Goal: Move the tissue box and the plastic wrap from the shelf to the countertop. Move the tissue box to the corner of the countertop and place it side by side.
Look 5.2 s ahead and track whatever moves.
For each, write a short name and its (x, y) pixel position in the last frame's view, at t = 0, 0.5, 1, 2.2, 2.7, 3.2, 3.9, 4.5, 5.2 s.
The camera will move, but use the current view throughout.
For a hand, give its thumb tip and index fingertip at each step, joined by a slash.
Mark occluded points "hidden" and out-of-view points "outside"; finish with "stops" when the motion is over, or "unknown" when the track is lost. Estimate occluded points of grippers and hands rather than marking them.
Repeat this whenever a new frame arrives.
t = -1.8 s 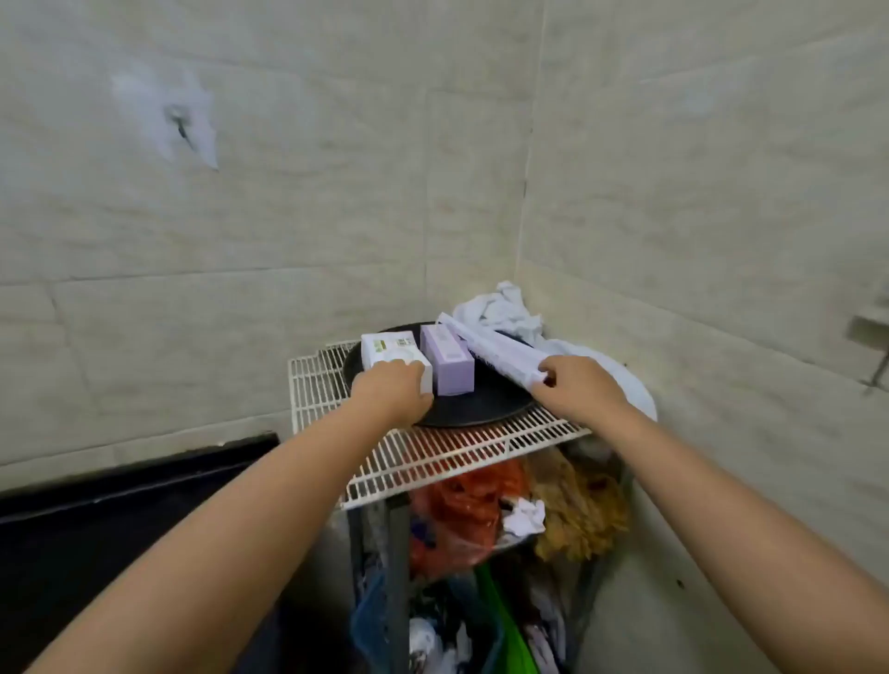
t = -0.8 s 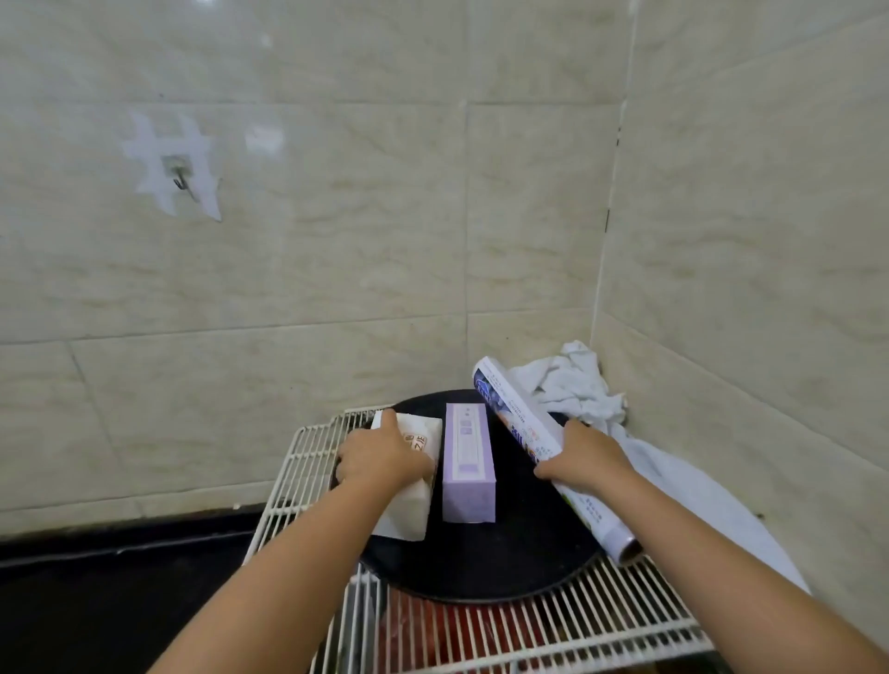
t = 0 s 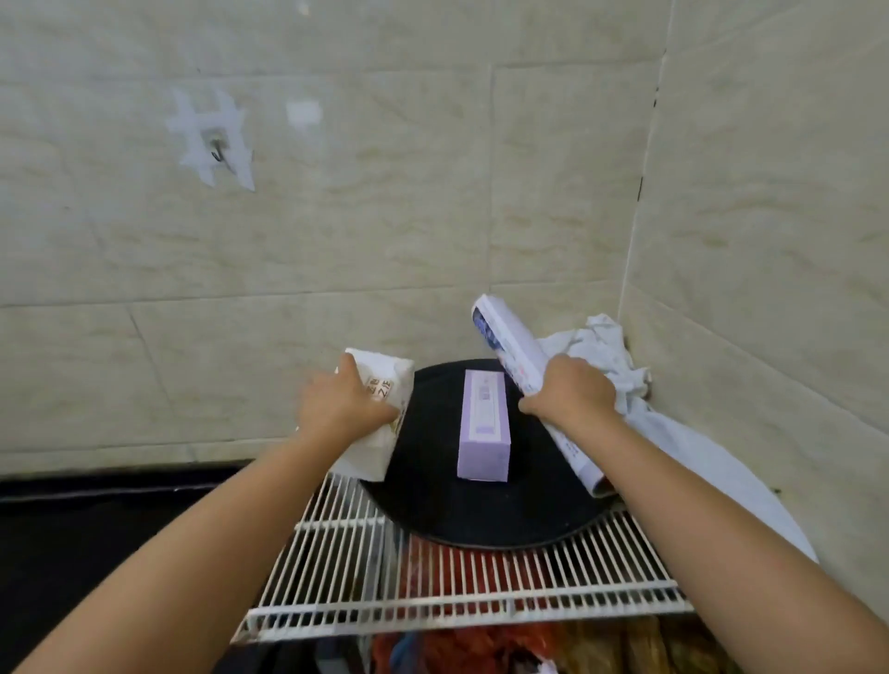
white tissue pack, full and boxy: (372, 414) outside outside outside stops
thick roll of plastic wrap: (542, 392) (72, 457) outside outside stops
white printed paper sleeve: (539, 389) (74, 453) outside outside stops
purple cardboard box: (483, 425) (483, 425) (483, 425) (483, 425) (483, 425) (483, 425) (482, 417) outside outside
left hand: (391, 408)/(344, 360) outside outside outside (20, 638)/(90, 578) (302, 484)/(311, 442) (341, 430)/(330, 411) outside unknown
right hand: (519, 404)/(547, 384) (39, 492)/(96, 451) outside outside outside (387, 560)/(452, 532) (448, 440)/(483, 401) outside outside

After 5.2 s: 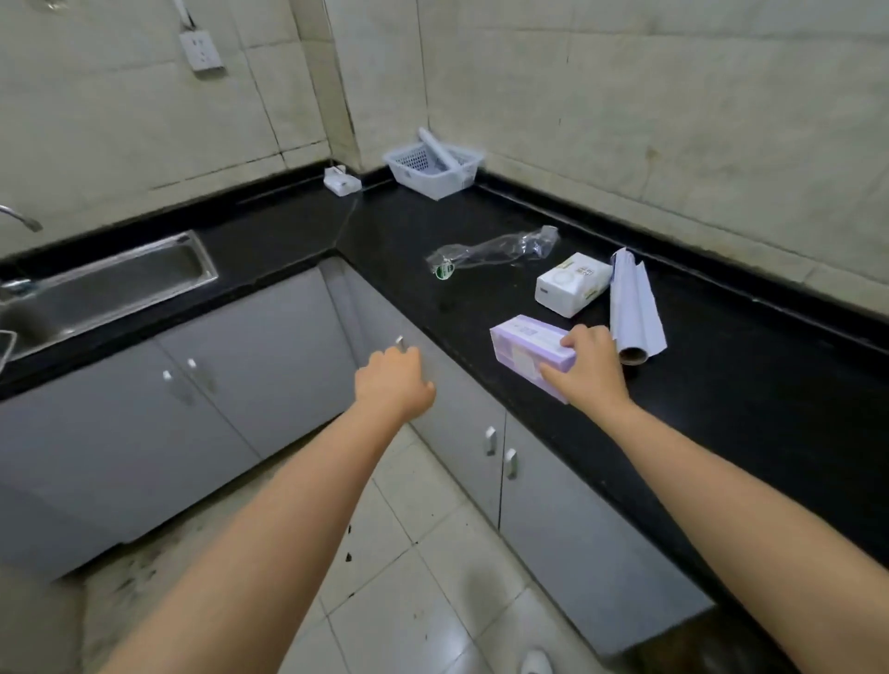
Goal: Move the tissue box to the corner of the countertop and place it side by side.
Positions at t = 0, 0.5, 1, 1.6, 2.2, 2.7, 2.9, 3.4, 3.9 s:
white tissue pack, full and boxy: (572, 283) (572, 283) (572, 283) (536, 222) (375, 175) (376, 188) (378, 189) (334, 187) (336, 181)
white tissue pack, flatter and crumpled: (342, 181) (342, 181) (342, 181) (342, 181) (342, 181) (342, 181) (339, 180) (292, 179) (311, 185)
purple cardboard box: (536, 354) (543, 337) stops
left hand: (424, 376)/(408, 359) (497, 300)/(489, 292) (486, 273)/(486, 267) (432, 212)/(437, 208) (325, 180)/(324, 179) (344, 182)/(342, 177) (342, 184)/(342, 186) (298, 189)/(291, 190) (310, 212)/(310, 200)
right hand: (540, 368)/(560, 347) (549, 355)/(568, 346) (525, 270)/(571, 265) (503, 215)/(540, 206) (357, 171)/(379, 156) (363, 181)/(379, 168) (363, 183)/(379, 168) (322, 180)/(335, 166) (326, 176)/(337, 168)

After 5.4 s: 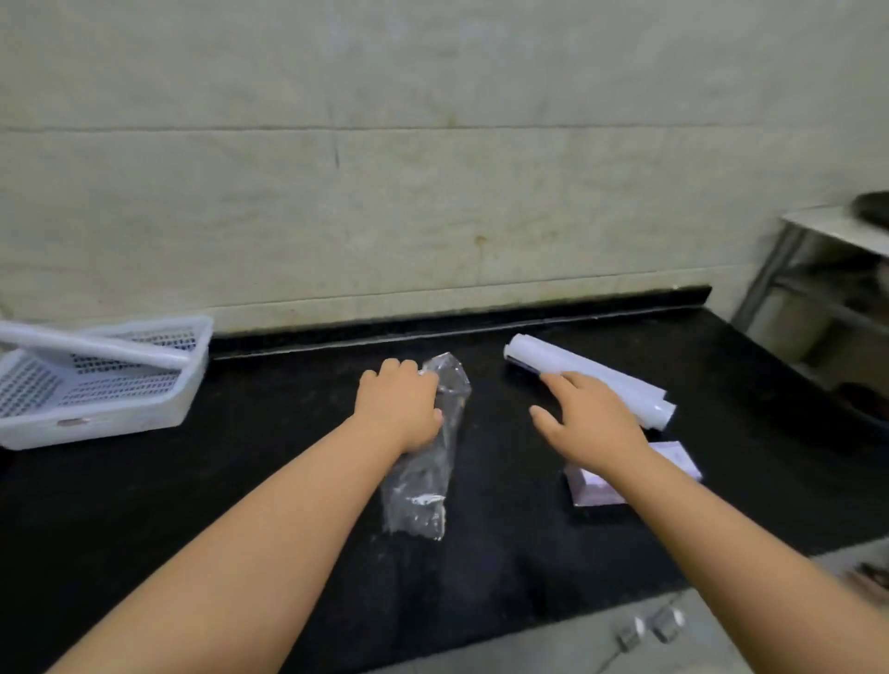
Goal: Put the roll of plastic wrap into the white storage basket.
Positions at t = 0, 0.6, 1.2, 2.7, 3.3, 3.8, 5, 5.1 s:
thick roll of plastic wrap: (590, 375) (590, 375) (577, 370) (149, 564) (122, 517) (115, 487) (64, 259) (57, 271)
white printed paper sleeve: (594, 375) (594, 375) (578, 378) (167, 558) (160, 527) (155, 549) hidden hidden
thin roll of plastic wrap: (90, 345) (90, 345) (90, 345) (90, 345) (90, 345) (90, 345) (101, 373) (95, 375)
left hand: (436, 403)/(423, 381) (564, 388)/(549, 372) (534, 384)/(522, 377) outside (59, 549)/(54, 527) (12, 503)/(9, 484) (61, 383)/(69, 361) (48, 402)/(55, 377)
right hand: (530, 403)/(540, 377) (658, 396)/(660, 374) (589, 413)/(594, 358) (177, 599)/(207, 546) (172, 525)/(191, 510) (147, 519)/(159, 481) (86, 293)/(93, 264) (78, 304)/(81, 277)

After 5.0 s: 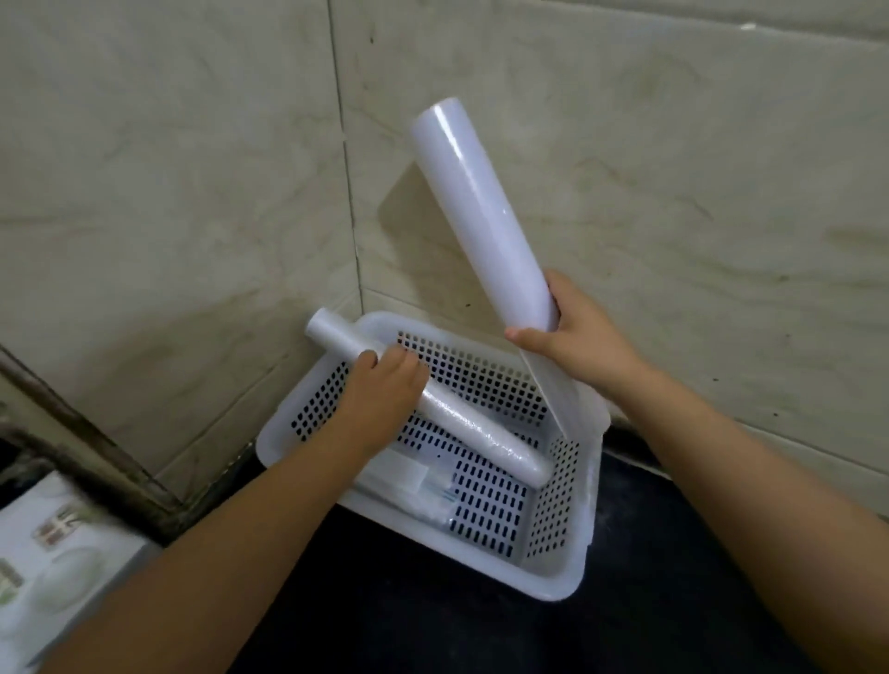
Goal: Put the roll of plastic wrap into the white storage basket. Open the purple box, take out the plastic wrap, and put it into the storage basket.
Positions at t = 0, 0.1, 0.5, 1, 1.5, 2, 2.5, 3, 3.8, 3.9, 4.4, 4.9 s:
thick roll of plastic wrap: (506, 264) (478, 273) (439, 341) (441, 365) (446, 366) stops
left hand: (397, 414)/(414, 383) (379, 442)/(396, 406) (384, 432)/(402, 408) (394, 431)/(407, 404) (383, 442)/(400, 406) (406, 414)/(420, 360) (509, 612)/(501, 554) outside unknown
right hand: (500, 325)/(516, 269) (474, 330)/(485, 278) (442, 371)/(447, 322) (464, 389)/(463, 346) (529, 424)/(522, 413) (515, 422)/(515, 409) (654, 578)/(637, 550) unknown

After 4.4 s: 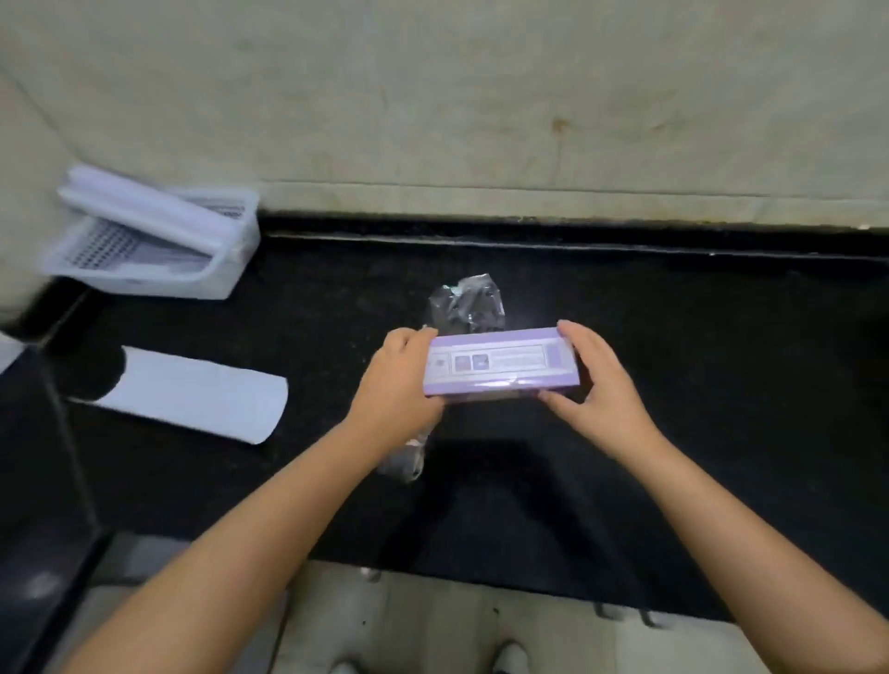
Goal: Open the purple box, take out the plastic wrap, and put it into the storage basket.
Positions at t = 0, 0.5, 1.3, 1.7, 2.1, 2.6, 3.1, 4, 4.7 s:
purple cardboard box: (500, 363) (16, 455) outside outside outside outside outside outside outside
left hand: (444, 387)/(437, 336) (48, 486)/(3, 430) outside (31, 507)/outside outside outside (18, 536)/outside outside outside
right hand: (541, 397)/(553, 327) (96, 457)/(121, 375) (51, 472)/(16, 449) (64, 452)/(72, 412) (56, 477)/(73, 429) (43, 528)/outside (34, 476)/(63, 441) (49, 492)/(7, 462) (30, 488)/(14, 458)

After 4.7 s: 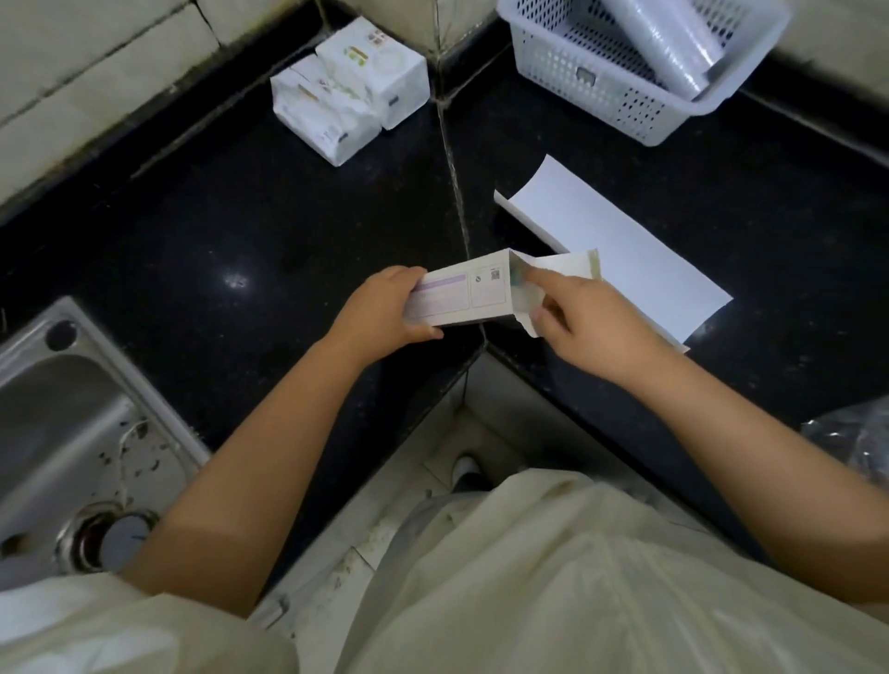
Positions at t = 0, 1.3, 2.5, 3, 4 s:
purple cardboard box: (465, 290) (427, 296) (418, 287) (422, 282) (438, 242)
folded bundle of translucent plastic wrap: (525, 285) (485, 281) (508, 308) (499, 316) (656, 142)
left hand: (439, 333)/(427, 273) (421, 338)/(412, 274) (392, 312)/(385, 251) (392, 309)/(385, 248) (548, 136)/(541, 70)
right hand: (532, 300)/(516, 255) (457, 301)/(469, 272) (547, 336)/(519, 317) (490, 354)/(493, 316) (676, 166)/(676, 189)

